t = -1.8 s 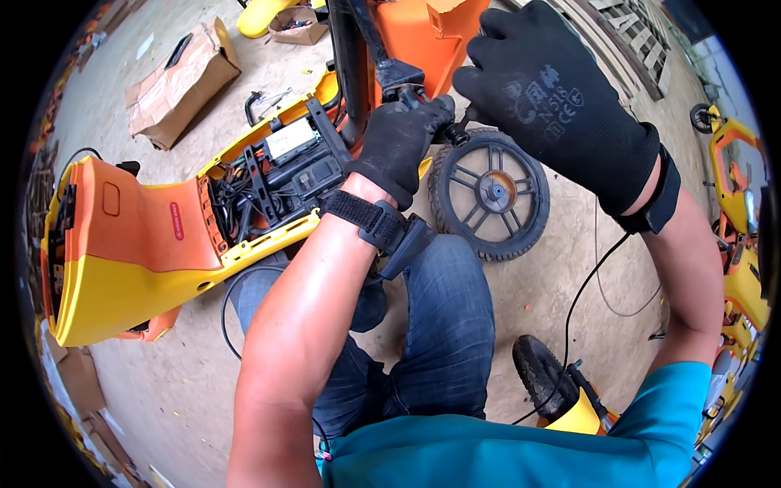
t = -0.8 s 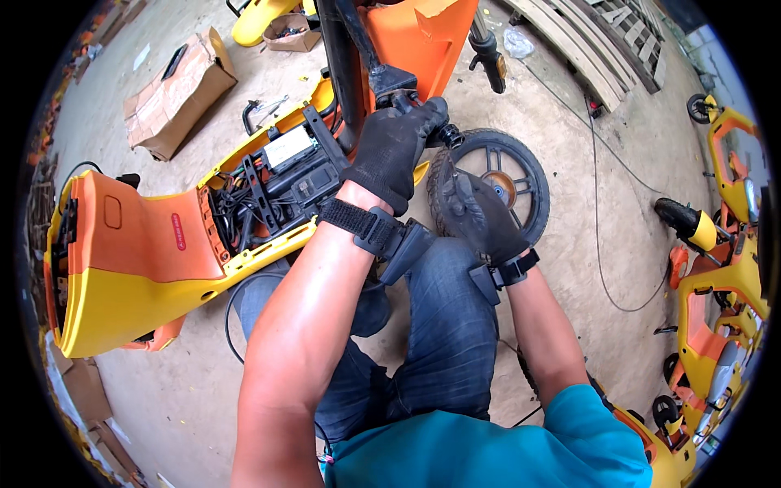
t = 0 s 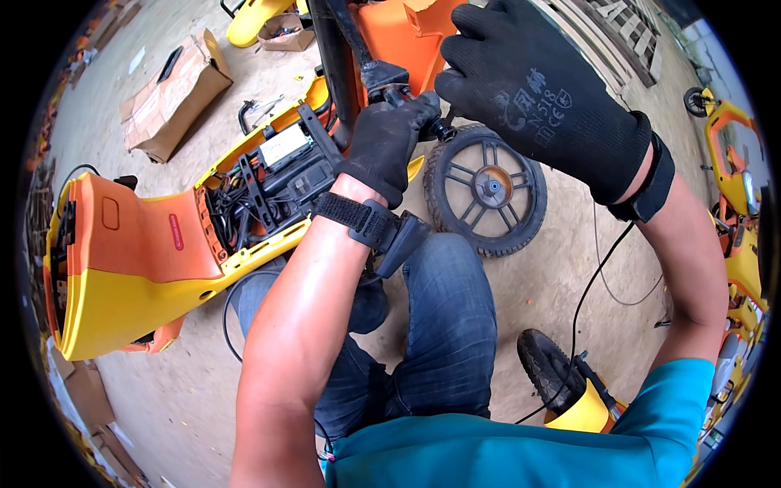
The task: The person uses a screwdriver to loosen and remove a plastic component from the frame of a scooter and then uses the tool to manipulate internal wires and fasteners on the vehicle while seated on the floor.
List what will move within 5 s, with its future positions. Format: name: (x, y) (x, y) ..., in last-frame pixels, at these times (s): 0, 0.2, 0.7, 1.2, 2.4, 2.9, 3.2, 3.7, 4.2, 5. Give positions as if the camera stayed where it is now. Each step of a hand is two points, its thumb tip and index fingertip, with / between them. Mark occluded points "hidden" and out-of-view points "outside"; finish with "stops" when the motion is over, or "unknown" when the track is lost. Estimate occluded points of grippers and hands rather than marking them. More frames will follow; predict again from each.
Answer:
slim metal socket wrench: (449, 116) (481, 103) (438, 156) (493, 103) (482, 115) (462, 165) (495, 103) (460, 118) (472, 108) (509, 125)
left hand: (417, 134)/(433, 108) (430, 127)/(446, 103) (435, 126)/(434, 95) (441, 107)/(438, 110) (422, 129)/(438, 100) (447, 109)/(445, 107) (425, 126)/(440, 101) (440, 128)/(430, 112) (425, 129)/(442, 101) (444, 109)/(439, 106)
right hand: (480, 99)/(486, 96) (497, 103)/(509, 83) (446, 161)/(418, 176) (515, 104)/(528, 91) (493, 114)/(497, 113) (473, 170)/(469, 180) (517, 100)/(532, 88) (490, 98)/(496, 94) (490, 98)/(499, 78) (522, 129)/(522, 129)

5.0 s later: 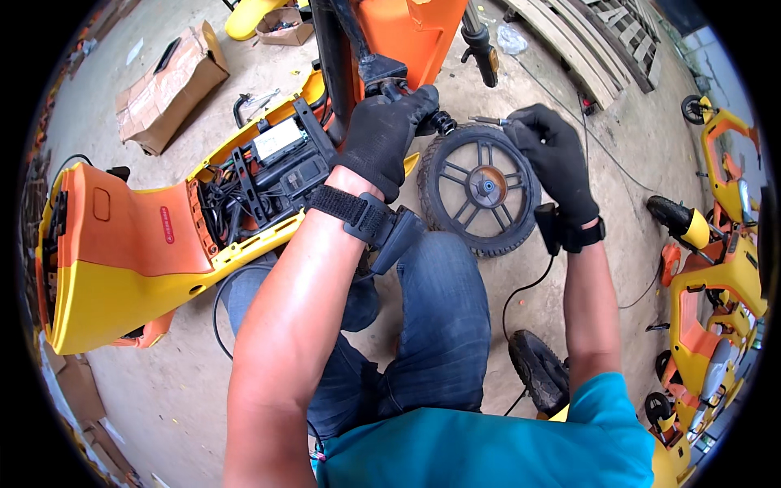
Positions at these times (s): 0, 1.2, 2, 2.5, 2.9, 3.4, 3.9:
slim metal socket wrench: (498, 122) (471, 98) (495, 118) (465, 105) (456, 104) (450, 145) (491, 116)
left hand: (432, 105)/(428, 103) (417, 124)/(433, 96) (413, 123)/(430, 97) (416, 120)/(433, 98) (410, 129)/(431, 101) (423, 120)/(432, 95) (416, 120)/(429, 97)
right hand: (511, 126)/(512, 126) (483, 91)/(494, 72) (513, 125)/(519, 117) (484, 94)/(496, 73) (489, 86)/(491, 72) (452, 147)/(436, 150) (507, 123)/(517, 117)

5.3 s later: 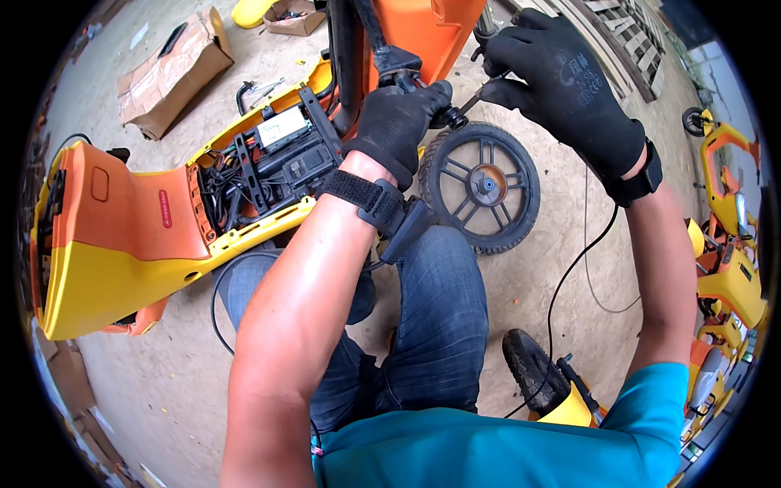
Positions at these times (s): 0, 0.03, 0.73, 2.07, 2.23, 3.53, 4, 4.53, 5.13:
slim metal socket wrench: (476, 98) (483, 97) (490, 100) (532, 113) (495, 100) (463, 221) (468, 221) (445, 217) (446, 217)
left hand: (434, 117)/(448, 91) (438, 117)/(448, 91) (448, 97)/(442, 98) (427, 113)/(441, 91) (442, 111)/(437, 103) (417, 98)/(413, 111) (360, 188)/(357, 169) (354, 194)/(354, 172) (347, 194)/(334, 159)
right hand: (498, 90)/(503, 69) (500, 90)/(506, 70) (501, 102)/(515, 89) (497, 107)/(483, 113) (467, 103)/(446, 110) (461, 232)/(464, 233) (463, 229)/(465, 234) (446, 224)/(450, 220) (448, 224)/(450, 224)

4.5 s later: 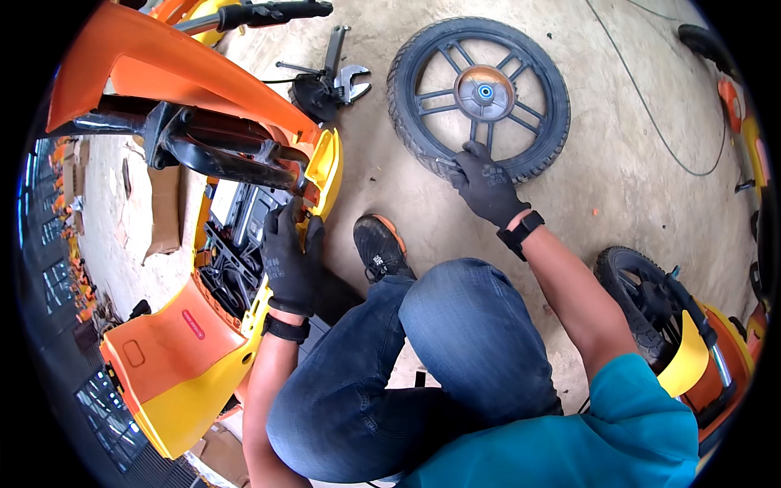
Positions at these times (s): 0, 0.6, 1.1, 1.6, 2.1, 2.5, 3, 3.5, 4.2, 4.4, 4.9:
slim metal socket wrench: (454, 163) (460, 159) (459, 163) (529, 180) (534, 210) (577, 181) (613, 49) (563, 28) (530, 21) (467, 64) (387, 113)
small dark screw: (549, 35) (549, 35) (549, 35) (549, 35) (549, 35) (549, 35) (549, 35) (549, 35) (496, 66) (475, 79) (371, 159)
left hand: (315, 222)/(299, 201) (313, 222)/(273, 202) (315, 224)/(278, 200) (311, 222)/(274, 200) (304, 219)/(274, 197) (305, 220)/(274, 200) (305, 216)/(274, 198) (311, 242)/(278, 220) (369, 241)/(366, 227) (389, 221)/(387, 205) (358, 177)/(348, 151)
right hand: (458, 171)/(461, 162) (464, 167)/(468, 163) (466, 172)/(474, 169) (525, 190)/(531, 191) (539, 224)/(541, 226) (576, 189)/(569, 196) (603, 61)/(606, 72) (566, 37)/(566, 41) (514, 40)/(514, 42) (451, 90)/(447, 92) (383, 151)/(373, 150)

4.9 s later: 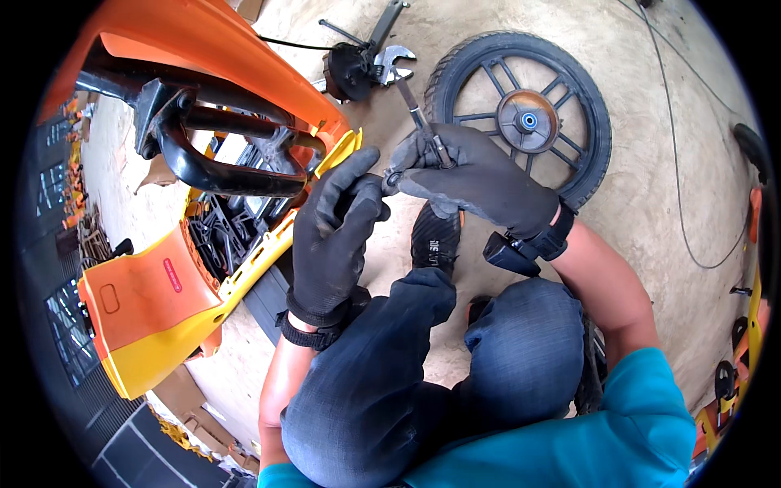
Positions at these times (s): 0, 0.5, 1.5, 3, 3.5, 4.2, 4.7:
slim metal socket wrench: (422, 122) (433, 124) (456, 114) (407, 243) stops
black-handled screwdriver: hidden hidden hidden hidden (410, 182) (404, 214) (402, 226)
small dark screw: (392, 179) (406, 180) hidden hidden hidden (330, 202) (340, 205)
left hand: (373, 196)/(369, 158) (393, 191)/(399, 164) (359, 325)/(379, 303) (420, 325)/(424, 288) (335, 213)/(349, 191) (318, 208)/(338, 181) (328, 210)/(349, 188)
right hand: (408, 177)/(397, 169) (420, 183)/(418, 174) (482, 145)/(470, 139) (446, 208)/(443, 196) (421, 209)/(412, 172) (404, 233)/(404, 194) (402, 245)/(399, 204)

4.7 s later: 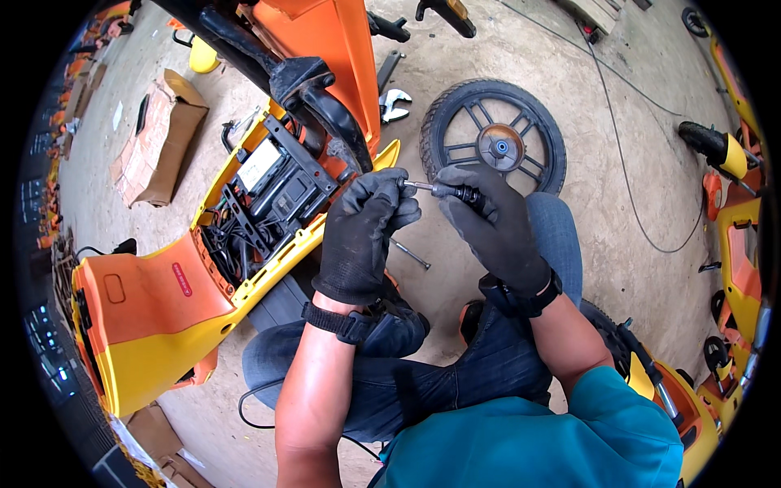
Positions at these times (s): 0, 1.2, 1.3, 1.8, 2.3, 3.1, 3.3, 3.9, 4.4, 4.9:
black-handled screwdriver: (449, 190) (431, 202) (430, 199) (424, 190) (421, 187) (375, 158) (373, 159) (370, 158) (364, 155) (376, 153)
left hand: (389, 187)/(400, 176) (386, 188)/(392, 185) (385, 187)/(391, 182) (358, 174)/(389, 169) (371, 185)/(385, 172) (345, 181)/(328, 150) (356, 185)/(343, 157) (362, 189)/(353, 164) (367, 191)/(362, 170) (367, 188)/(362, 167)
right hand: (449, 203)/(447, 177) (427, 209)/(422, 196) (424, 207)/(417, 196) (419, 198)/(406, 191) (422, 196)/(407, 182) (381, 165)/(380, 159) (381, 168)/(379, 163) (376, 169)/(381, 164) (367, 169)/(377, 162) (377, 155)/(386, 157)

